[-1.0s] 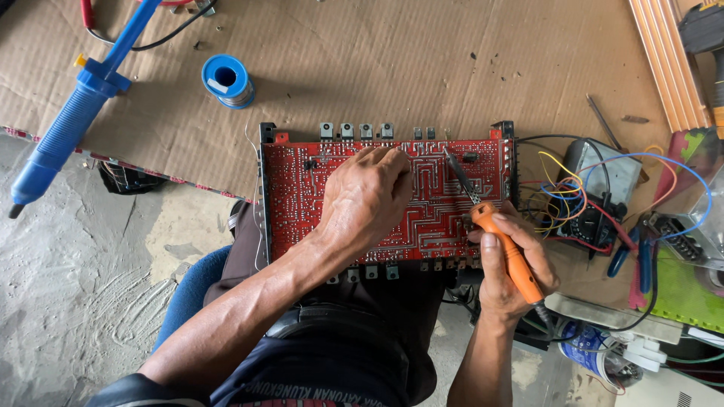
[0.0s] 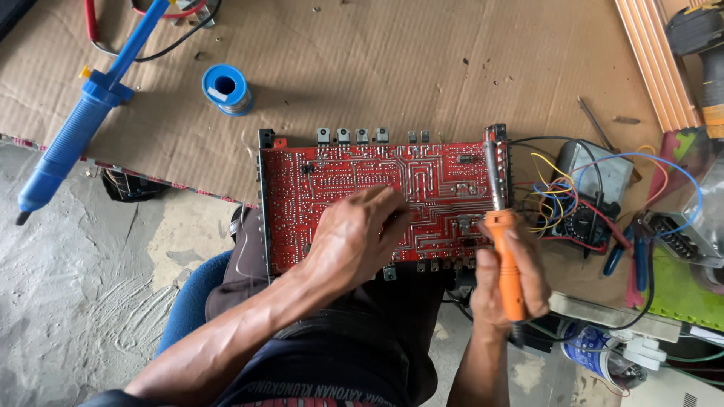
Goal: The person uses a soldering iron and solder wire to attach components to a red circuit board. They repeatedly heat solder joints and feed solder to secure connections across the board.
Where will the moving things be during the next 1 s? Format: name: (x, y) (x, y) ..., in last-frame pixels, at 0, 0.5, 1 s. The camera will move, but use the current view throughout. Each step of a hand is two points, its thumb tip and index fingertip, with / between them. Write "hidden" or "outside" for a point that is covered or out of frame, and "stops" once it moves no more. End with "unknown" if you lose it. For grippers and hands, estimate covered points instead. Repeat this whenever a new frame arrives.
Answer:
orange-handled soldering iron: (502, 235) (472, 247) (498, 253)
thin silver solder wire: (246, 275) (260, 284) (260, 313)
left hand: (406, 222)/(405, 217) (413, 268)/(411, 267) (390, 245)/(386, 244)
right hand: (484, 254)/(506, 235) (453, 263)/(469, 257) (489, 271)/(504, 258)

